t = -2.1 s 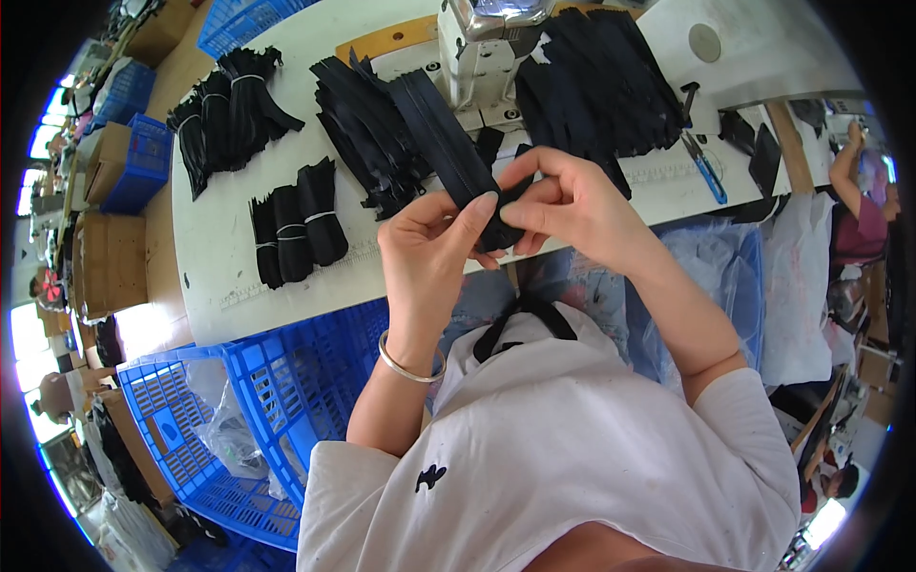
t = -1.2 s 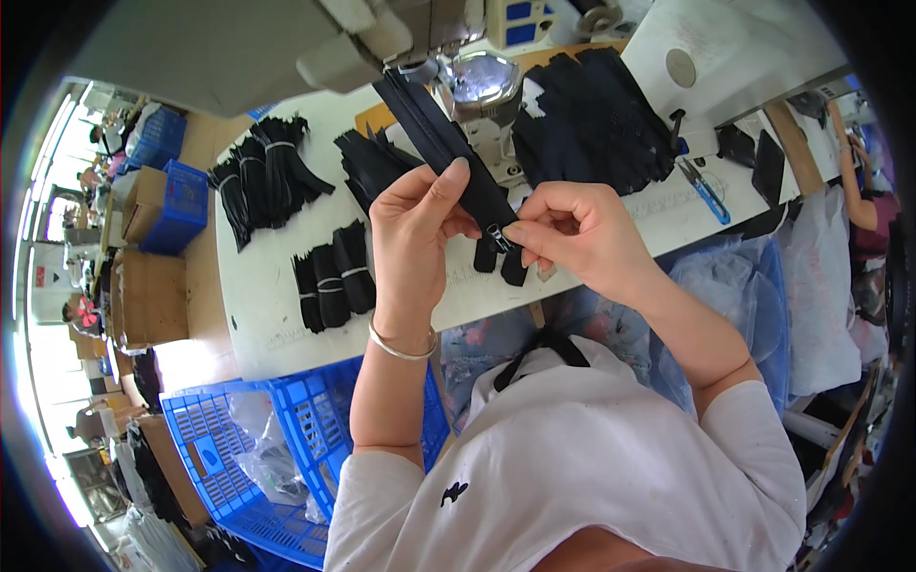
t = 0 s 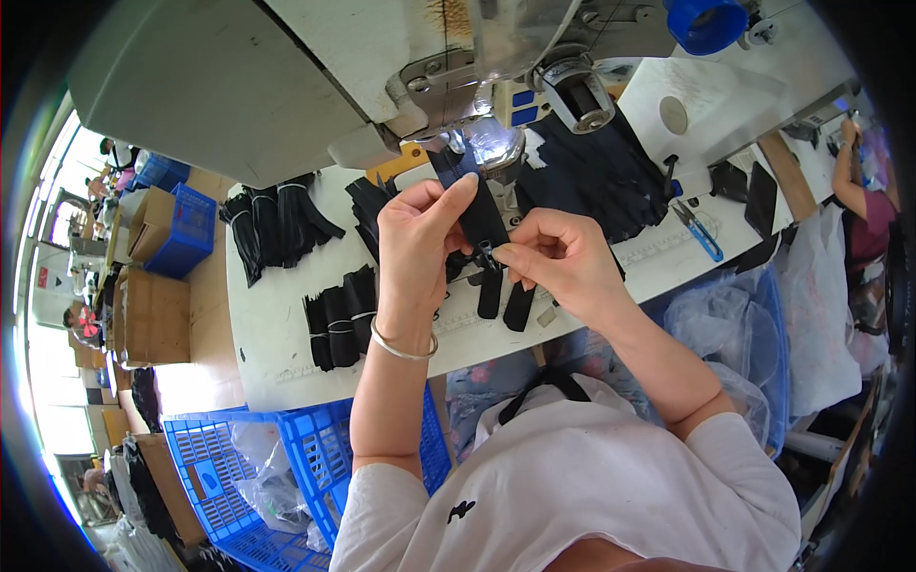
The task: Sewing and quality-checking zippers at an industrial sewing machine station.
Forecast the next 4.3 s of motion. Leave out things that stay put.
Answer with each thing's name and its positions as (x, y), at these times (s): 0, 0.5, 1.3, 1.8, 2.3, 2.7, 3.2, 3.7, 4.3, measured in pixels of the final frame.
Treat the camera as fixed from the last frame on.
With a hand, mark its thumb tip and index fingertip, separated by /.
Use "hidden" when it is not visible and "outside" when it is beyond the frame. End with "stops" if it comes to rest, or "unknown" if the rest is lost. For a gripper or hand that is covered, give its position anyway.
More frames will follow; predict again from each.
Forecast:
black zipper: (472, 200) (468, 194) (456, 160) (444, 155) (404, 212) stops
black zipper: hidden hidden hidden hidden hidden hidden (568, 287) (551, 268) (582, 281)
short black fabric strip: (491, 289) (491, 289) (491, 289) (491, 289) (491, 289) (491, 289) (491, 289) (473, 265) (487, 269)
left hand: (464, 180)/(462, 206) (478, 231)/(482, 235) (438, 150)/(438, 159) (428, 139)/(433, 149) (415, 243)/(403, 250) (594, 267)/(579, 220) (577, 302)/(556, 329) (525, 285)/(500, 292) (506, 303)/(501, 308)
right hand: (498, 253)/(511, 260) (502, 248)/(511, 255) (504, 199)/(515, 207) (606, 245)/(602, 247) (587, 239)/(585, 215) (619, 200)/(627, 162) (580, 345)/(580, 321) (597, 336)/(583, 326) (604, 328)/(602, 322)

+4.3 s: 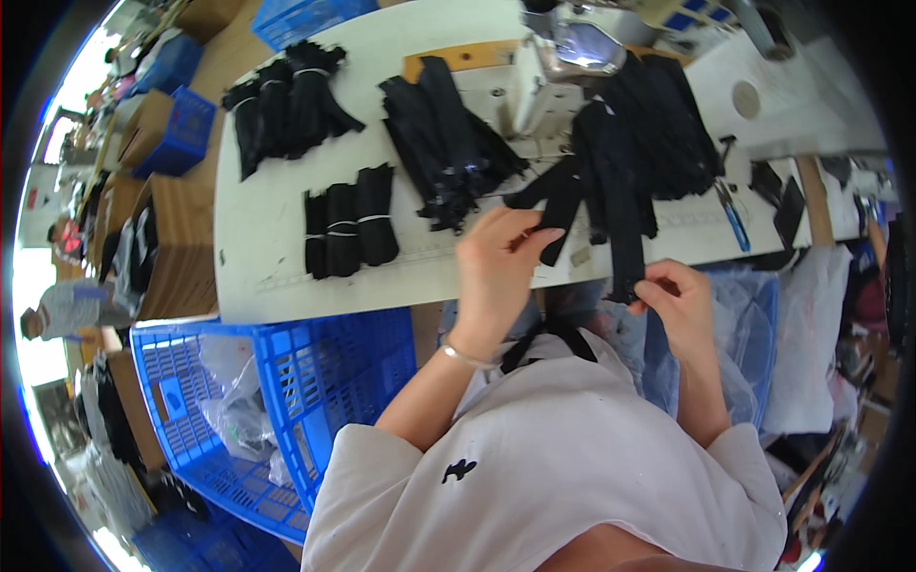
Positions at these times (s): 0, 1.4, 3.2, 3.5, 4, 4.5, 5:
black zipper: (624, 229) (542, 185) (561, 97) (555, 93) (539, 61) (521, 54) (450, 119)
left hand: (544, 232)/(537, 236) (560, 226)/(561, 231) (557, 138)/(555, 138) (547, 131)/(545, 133) (516, 53)/(512, 55) (490, 32)/(494, 29) (450, 145)/(433, 149)
right hand: (637, 284)/(636, 277) (576, 245)/(575, 262) (574, 157)/(574, 174) (572, 146)/(571, 165) (579, 106)/(576, 129) (672, 195)/(663, 194) (602, 161)/(612, 143)

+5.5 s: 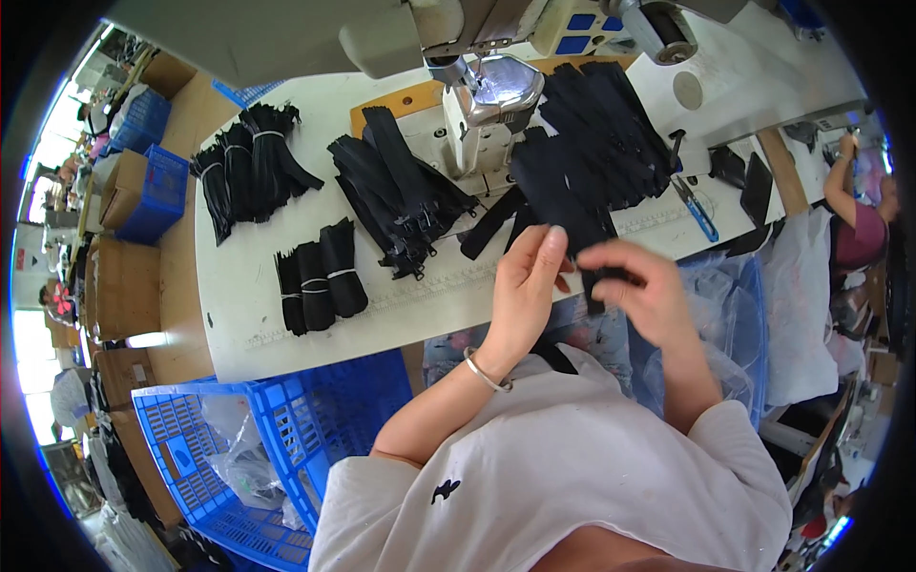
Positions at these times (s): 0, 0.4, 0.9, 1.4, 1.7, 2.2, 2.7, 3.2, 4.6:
black zipper: (572, 222) (551, 234) (560, 244) (479, 234) (482, 223) (486, 226) (473, 166) (472, 160) (474, 142)
left hand: (564, 241)/(573, 251) (518, 240)/(508, 251) (490, 257)/(484, 250) (484, 266)/(500, 270) (509, 259)/(512, 272) (510, 253)/(512, 270) (487, 183)/(481, 205) (473, 156)/(467, 179) (478, 173)/(478, 178)
right hand: (598, 280)/(589, 259) (587, 313)/(580, 311) (589, 301)/(587, 293) (516, 276)/(517, 276) (526, 267)/(531, 269) (527, 271)/(529, 286) (529, 258)/(528, 262) (518, 238)/(524, 249) (506, 197)/(514, 221)

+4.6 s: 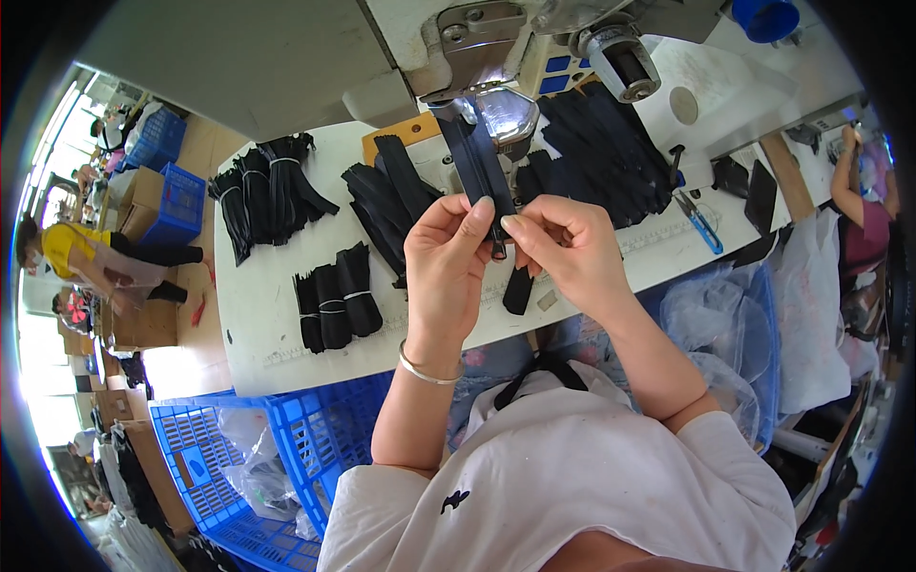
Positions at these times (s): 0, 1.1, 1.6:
black zipper: (477, 172) (436, 126) (407, 194)
left hand: (482, 201)/(482, 206) (417, 109)/(418, 114) (404, 215)/(393, 224)
right hand: (508, 223)/(517, 245) (613, 217)/(606, 219) (602, 225)/(604, 199)

